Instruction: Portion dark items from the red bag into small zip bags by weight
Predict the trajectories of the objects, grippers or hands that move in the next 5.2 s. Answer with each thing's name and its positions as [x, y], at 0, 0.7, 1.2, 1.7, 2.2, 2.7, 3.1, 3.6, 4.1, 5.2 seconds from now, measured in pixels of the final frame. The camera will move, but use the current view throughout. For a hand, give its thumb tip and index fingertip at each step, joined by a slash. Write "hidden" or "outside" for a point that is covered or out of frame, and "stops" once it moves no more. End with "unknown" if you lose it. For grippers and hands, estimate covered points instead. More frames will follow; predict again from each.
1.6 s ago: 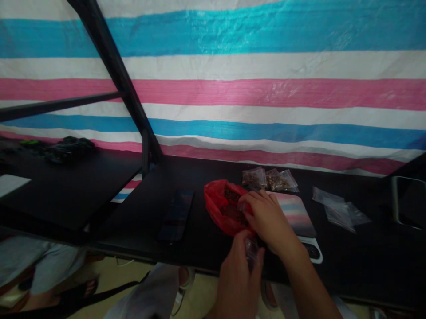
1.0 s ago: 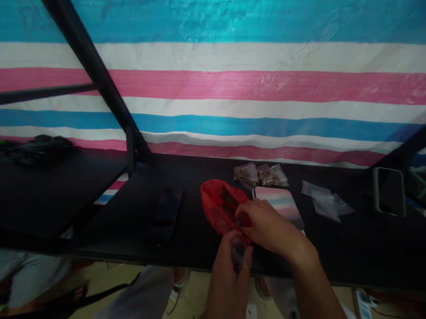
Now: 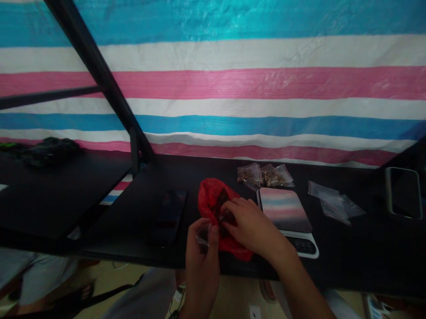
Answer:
small clear zip bag: [203, 238] [197, 228] [191, 223] [186, 216] [189, 214] [189, 212] [203, 215] [200, 217] [206, 224] [230, 205]
small clear plastic scoop cup: [225, 215] [224, 207] [223, 212] [221, 207] [224, 205] [227, 204] [226, 207] [225, 205] [225, 204] [235, 191]
red plastic bag of dark items: [220, 213] [221, 211] [223, 212] [219, 213] [219, 213] [223, 208] [224, 206] [222, 208] [227, 210] [228, 207]
left hand: [216, 224]/[209, 221] [210, 215]/[203, 215] [206, 208]/[199, 209] [199, 203]/[194, 204] [202, 200]/[198, 202] [201, 198]/[196, 200] [213, 203]/[210, 203] [211, 203]/[206, 203] [217, 210]/[207, 206] [236, 201]/[232, 194]
right hand: [227, 221]/[222, 217] [224, 210]/[222, 204] [224, 211]/[219, 209] [220, 209]/[219, 205] [219, 209]/[217, 206] [227, 204]/[225, 201] [224, 211]/[217, 208] [225, 208]/[222, 205] [229, 200]/[225, 200] [239, 198]/[233, 191]

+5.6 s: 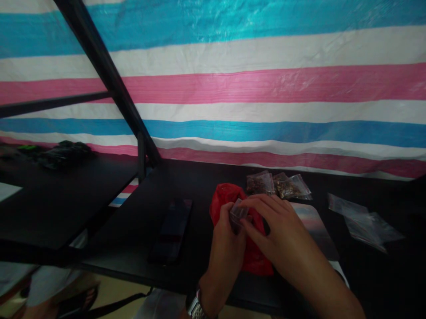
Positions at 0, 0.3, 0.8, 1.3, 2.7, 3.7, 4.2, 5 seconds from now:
small clear zip bag: [235, 221] [233, 221] [213, 219] [204, 240] [221, 242] [223, 245] [214, 239] [215, 246]
small clear plastic scoop cup: [239, 211] [238, 208] [246, 217] [247, 219] [227, 224] hidden hidden [237, 227]
left hand: [245, 219]/[239, 205] [243, 218]/[236, 204] [224, 206]/[214, 205] [218, 225]/[212, 229] [229, 233]/[222, 227] [231, 238]/[223, 221] [222, 231]/[218, 220] [222, 232]/[221, 233]
right hand: [245, 218]/[235, 210] [246, 216]/[237, 206] [249, 218]/[242, 214] [248, 222]/[240, 216] [233, 229]/[225, 219] [204, 207]/[201, 208] [189, 208]/[186, 211] [238, 210]/[231, 216]

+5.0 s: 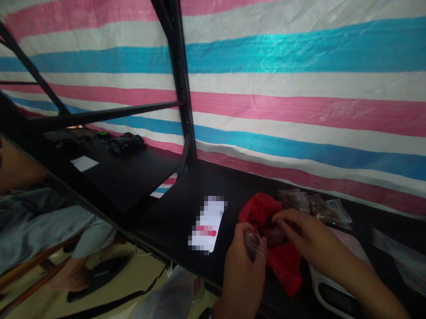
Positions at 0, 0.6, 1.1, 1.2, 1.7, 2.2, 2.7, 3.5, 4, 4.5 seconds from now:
small clear zip bag: [254, 246] [260, 252] [278, 284] [275, 276] [265, 265] [261, 257] [265, 260] [283, 277] [260, 248] [273, 223]
small clear plastic scoop cup: [274, 235] [274, 234] [277, 228] [272, 233] [275, 222] [280, 225] [281, 226] [276, 230] [276, 229] [293, 203]
red plastic bag of dark items: [270, 237] [268, 236] [266, 236] [265, 235] [267, 231] [265, 229] [264, 226] [261, 224] [270, 218] [266, 220]
left hand: [262, 235]/[259, 236] [270, 242]/[264, 241] [290, 270]/[283, 268] [291, 266]/[285, 266] [281, 249]/[272, 255] [279, 245]/[271, 250] [275, 250]/[272, 250] [294, 263]/[290, 267] [269, 238]/[261, 235] [287, 218]/[277, 211]
right hand: [277, 218]/[267, 223] [270, 233]/[265, 229] [277, 234]/[269, 227] [276, 236]/[267, 231] [279, 226]/[276, 223] [283, 227]/[280, 227] [285, 228]/[282, 225] [280, 235]/[275, 232] [279, 228]/[275, 228] [299, 208]/[296, 202]

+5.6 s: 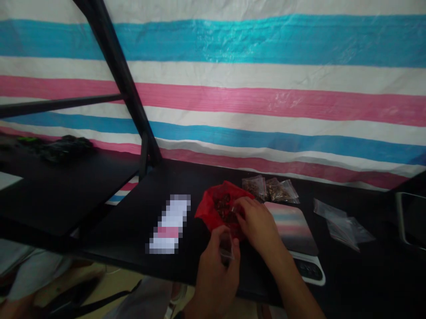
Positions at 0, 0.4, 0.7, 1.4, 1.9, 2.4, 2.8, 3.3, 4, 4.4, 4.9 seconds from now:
small clear zip bag: [226, 250] [211, 239] [210, 239] [210, 244] [199, 231] [195, 228] [200, 224] [198, 212] [188, 211] [199, 217] [218, 212]
small clear plastic scoop cup: [234, 215] [230, 212] [232, 217] [233, 228] [225, 206] [223, 209] [222, 211] [220, 215] [216, 211] [221, 206] [225, 199]
red plastic bag of dark items: [225, 208] [223, 207] [224, 212] [230, 216] [225, 217] [224, 217] [225, 216] [226, 220] [215, 216] [221, 216] [221, 216]
left hand: [236, 236]/[234, 232] [222, 227]/[220, 226] [219, 226]/[218, 226] [223, 229]/[220, 231] [212, 218]/[210, 220] [211, 217]/[207, 218] [214, 221]/[208, 218] [207, 220]/[205, 209] [202, 212]/[196, 205] [209, 207]/[199, 202] [223, 212]/[216, 202]
right hand: [241, 213]/[234, 209] [235, 213]/[232, 208] [237, 219]/[232, 215] [232, 231]/[229, 230] [228, 207]/[226, 204] [224, 211]/[221, 208] [222, 213]/[218, 209] [226, 216]/[222, 213] [219, 212]/[217, 211] [224, 203]/[221, 204] [232, 201]/[229, 195]

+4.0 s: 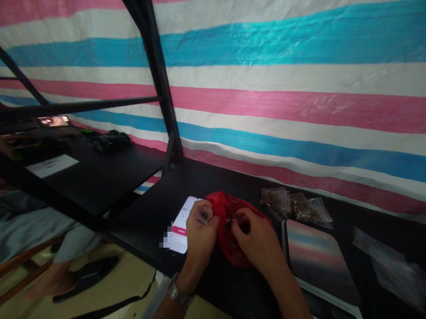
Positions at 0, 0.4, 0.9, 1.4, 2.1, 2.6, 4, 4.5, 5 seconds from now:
small clear zip bag: [204, 214] [215, 222] [234, 220] [232, 218] [216, 220] [212, 220] [223, 219] [218, 220] [237, 222]
small clear plastic scoop cup: [232, 219] [237, 215] [245, 209] [242, 205] [232, 209] [228, 208] [230, 204] [237, 207] hidden
red plastic bag of dark items: [232, 225] [239, 227] [239, 227] [239, 227] [230, 218] [226, 219] [237, 225] stops
left hand: [217, 217]/[212, 208] [226, 214]/[217, 207] [239, 221]/[232, 209] [240, 217]/[231, 204] [225, 216]/[222, 211] [223, 213]/[221, 209] [228, 220]/[223, 207] [229, 213]/[217, 208] [251, 225]/[230, 199]
right hand: [235, 220]/[233, 219] [242, 212]/[239, 212] [252, 213]/[249, 205] [250, 215]/[247, 203] [236, 211]/[232, 206] [232, 209]/[229, 206] [239, 214]/[231, 206] [243, 211]/[238, 205] [247, 217]/[244, 219]

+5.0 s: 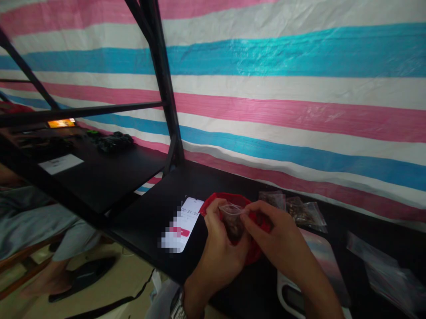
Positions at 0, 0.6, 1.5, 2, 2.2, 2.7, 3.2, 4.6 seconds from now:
small clear zip bag: [232, 222] [236, 217] [315, 241] [317, 259] [317, 259] [317, 259] [317, 259] [282, 234]
left hand: [246, 225]/[226, 199] [238, 211]/[238, 207] [229, 207]/[238, 207] [226, 210]/[235, 212] [226, 212]/[236, 214] [228, 213]/[237, 216] [220, 211]/[229, 214] [261, 231]/[261, 217]
right hand: [241, 217]/[239, 220] [240, 217]/[238, 207] [316, 222]/[314, 232] [333, 227]/[324, 225] [341, 225]/[331, 223] [333, 225]/[323, 224] [322, 230]/[313, 229] [289, 215]/[284, 221]

